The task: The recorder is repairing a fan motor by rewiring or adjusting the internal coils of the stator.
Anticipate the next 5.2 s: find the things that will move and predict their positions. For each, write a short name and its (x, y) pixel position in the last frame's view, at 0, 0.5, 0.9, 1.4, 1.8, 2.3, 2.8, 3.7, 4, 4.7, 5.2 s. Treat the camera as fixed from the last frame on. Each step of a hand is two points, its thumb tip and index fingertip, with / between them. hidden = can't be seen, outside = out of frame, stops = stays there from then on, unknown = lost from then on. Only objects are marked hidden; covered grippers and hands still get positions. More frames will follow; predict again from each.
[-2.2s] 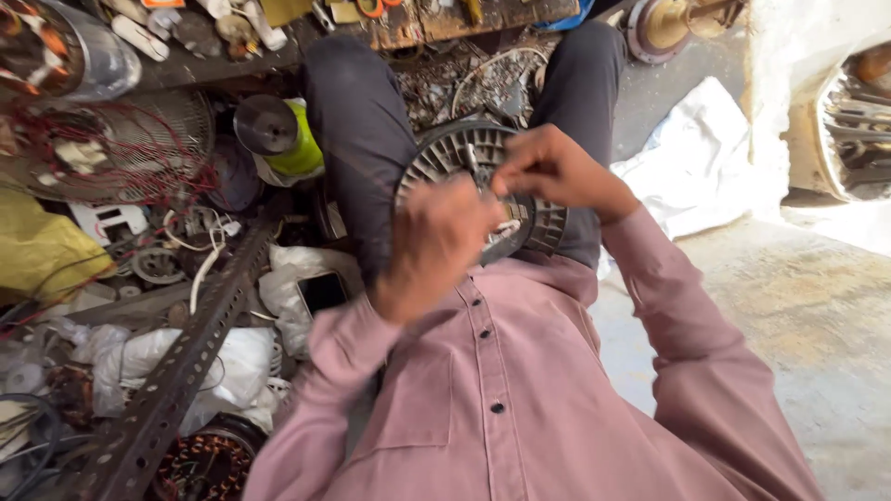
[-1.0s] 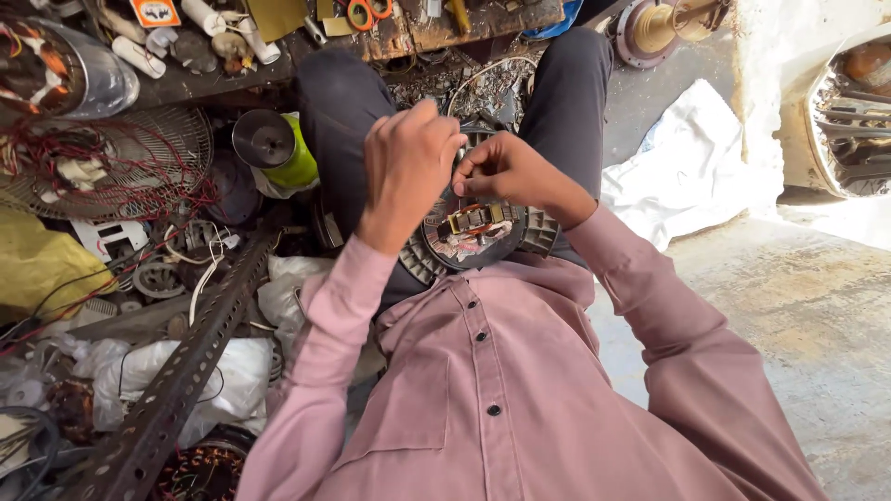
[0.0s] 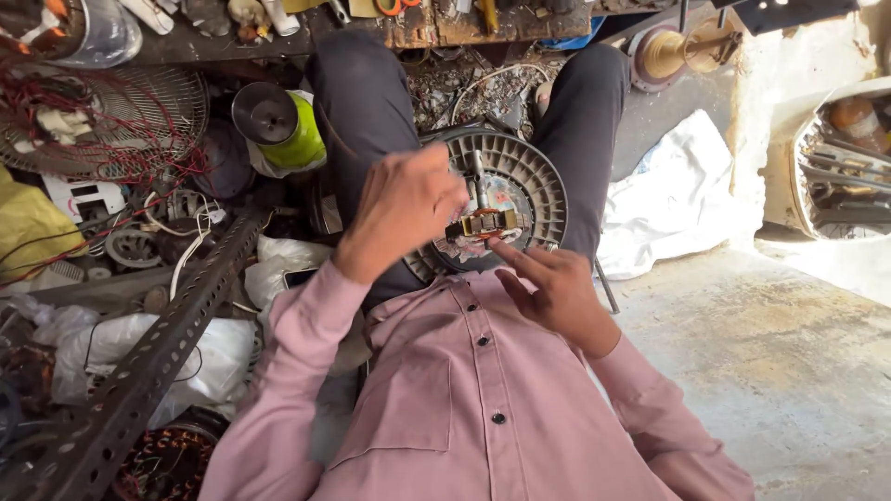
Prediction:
small motor stator with metal shaft: (486, 224) (487, 222) (487, 222) (485, 221) (484, 222) (484, 222) (484, 222) (484, 222) (504, 221) (509, 231) (508, 219)
thin copper winding wire: (465, 212) (493, 176) (392, 249) (464, 222) (475, 171) (395, 254) (469, 184) (382, 234) (482, 203) (496, 214) (488, 208)
left hand: (465, 187)/(452, 192) (499, 174)/(486, 181) (478, 297)/(482, 268) (466, 212)/(453, 212) (482, 141)/(467, 137) (483, 285)/(484, 260) (462, 166)/(454, 165) (453, 273)/(460, 266) (486, 191)/(466, 195) (503, 237)/(497, 230) (474, 260)/(459, 260)
right hand: (508, 266)/(500, 241) (496, 187)/(488, 183) (503, 204)/(496, 194) (496, 260)/(493, 241) (473, 186)/(476, 184) (511, 205)/(515, 205) (502, 262)/(498, 238) (495, 259)/(500, 247) (508, 266)/(504, 234) (500, 203)/(491, 196) (503, 269)/(490, 244)

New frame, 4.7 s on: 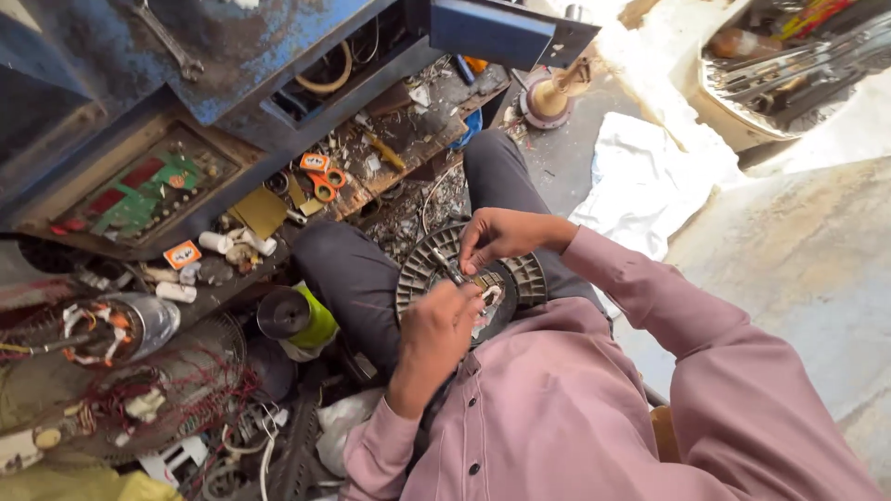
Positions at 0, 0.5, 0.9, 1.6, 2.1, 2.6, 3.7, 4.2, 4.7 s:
small motor stator with metal shaft: (479, 288) (474, 279) (470, 286) (473, 288) (457, 293) (474, 296) hidden hidden hidden
thin copper winding wire: (468, 281) (456, 280) (445, 280) (349, 297) (349, 294) (367, 262) hidden hidden hidden
left hand: (477, 295)/(471, 292) (468, 325)/(458, 332) (439, 276)/(434, 271) (424, 274)/(416, 276) (422, 271)/(415, 275) (450, 248)/(437, 250) unknown
right hand: (469, 272)/(461, 271) (501, 320)/(476, 307) (506, 329)/(478, 303) (502, 309)/(501, 305) (488, 319)/(481, 307) (508, 320)/(496, 300) unknown

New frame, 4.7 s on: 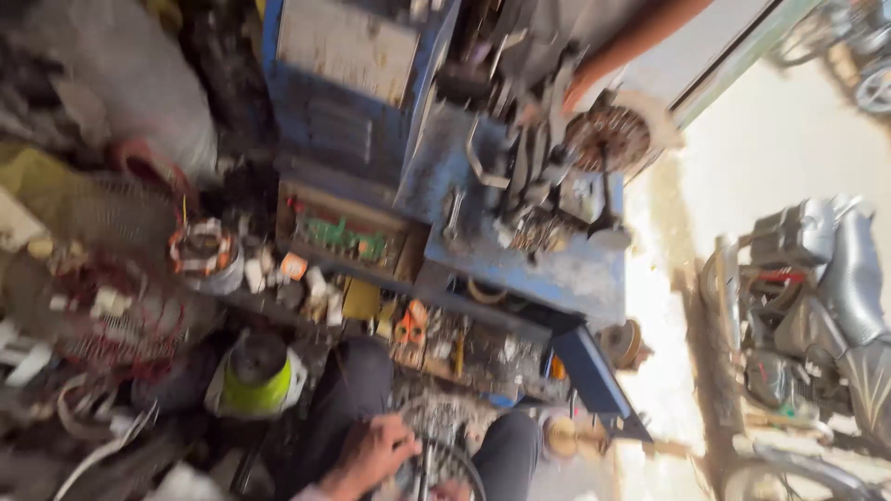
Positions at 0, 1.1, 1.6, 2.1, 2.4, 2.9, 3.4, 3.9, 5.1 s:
thin copper winding wire: hidden (348, 421) (335, 441) (330, 463) (340, 446) (403, 443) (424, 429) (333, 453) (342, 454)
left hand: (419, 445)/(408, 440) (416, 487)/(411, 477) (400, 496)/(401, 488) outside outside (403, 435)/(399, 427) (433, 423)/(416, 420) outside outside
right hand: (410, 479)/(411, 479) (422, 449)/(417, 448) (421, 448)/(418, 445) (428, 454)/(424, 450) (447, 467)/(456, 449) outside/(410, 488) (424, 446)/(422, 442) (421, 498)/(424, 488) (436, 452)/(441, 450)

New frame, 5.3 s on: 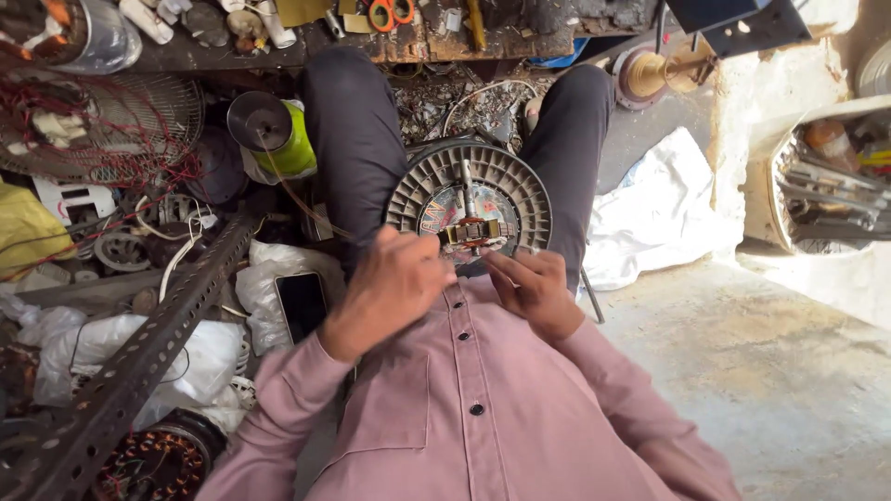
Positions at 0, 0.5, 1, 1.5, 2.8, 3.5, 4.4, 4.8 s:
thin copper winding wire: (356, 241) (353, 194) (381, 171) (378, 185) (357, 185) (380, 204) (390, 244) (393, 237)
left hand: (455, 282)/(440, 282) (451, 247)/(442, 243) (461, 218)/(459, 208) (466, 222)/(460, 212) (461, 222)/(453, 215) (479, 237)/(477, 238) (498, 307)/(509, 273) (499, 311)/(510, 262)
right hand: (488, 269)/(481, 258) (484, 269)/(480, 251) (521, 219)/(522, 219) (515, 210)/(516, 215) (485, 269)/(481, 261) (486, 210)/(480, 208) (489, 213)/(488, 213) (489, 208)/(489, 208)

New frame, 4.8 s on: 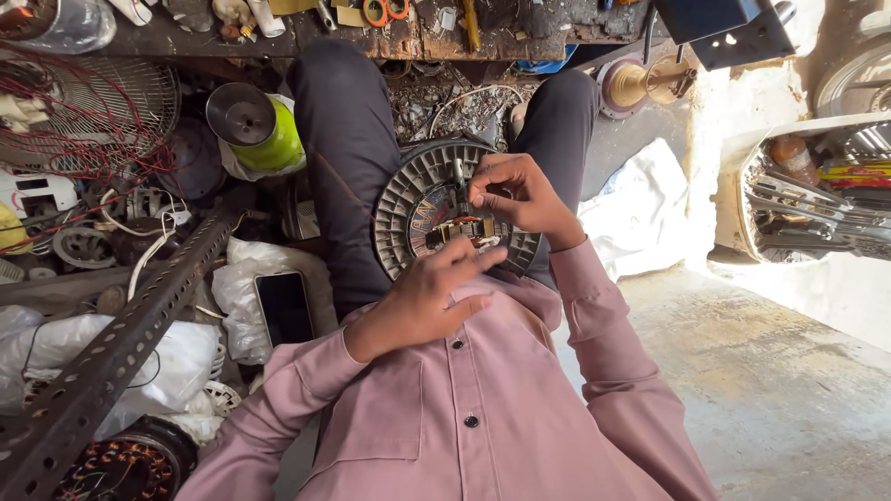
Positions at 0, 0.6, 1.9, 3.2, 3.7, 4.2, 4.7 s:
small motor stator with metal shaft: (464, 231) (469, 232) (462, 220) (470, 243) (452, 262) (460, 250) (474, 231)
thin copper winding wire: (379, 231) (360, 239) (361, 182) (357, 203) (361, 194) (369, 197) (453, 192)
left hand: (487, 302)/(497, 253) (448, 282)/(433, 280) (446, 178)/(437, 176) (443, 203)/(435, 202) (446, 197)/(440, 195) (448, 194)/(440, 193) (457, 168)/(444, 168)
right hand: (474, 202)/(474, 201) (490, 263)/(483, 250) (491, 231)/(498, 230) (482, 249)/(494, 221) (460, 261)/(462, 241) (464, 251)/(461, 240) (458, 200)/(457, 199)

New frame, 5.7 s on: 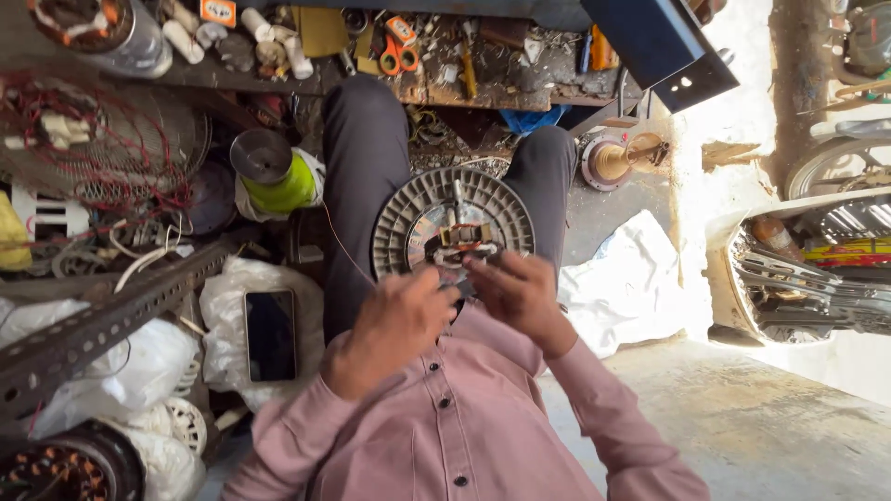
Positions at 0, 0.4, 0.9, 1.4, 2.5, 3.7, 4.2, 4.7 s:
thin copper winding wire: (368, 277) (451, 211) (470, 206) (375, 259) (385, 239) (384, 198) (351, 239) (452, 182)
left hand: (455, 314)/(459, 296) (449, 198)/(440, 196) (472, 217)/(455, 215) (457, 311)/(457, 292) (475, 296)/(481, 279) (483, 251)/(475, 255) (449, 285)/(442, 280) (457, 166)/(448, 169)
right hand: (479, 272)/(471, 261) (476, 283)/(482, 264) (471, 210)/(464, 205) (484, 261)/(472, 250) (475, 225)/(468, 219) (478, 224)/(473, 221) (464, 289)/(456, 268) (474, 172)/(476, 175)

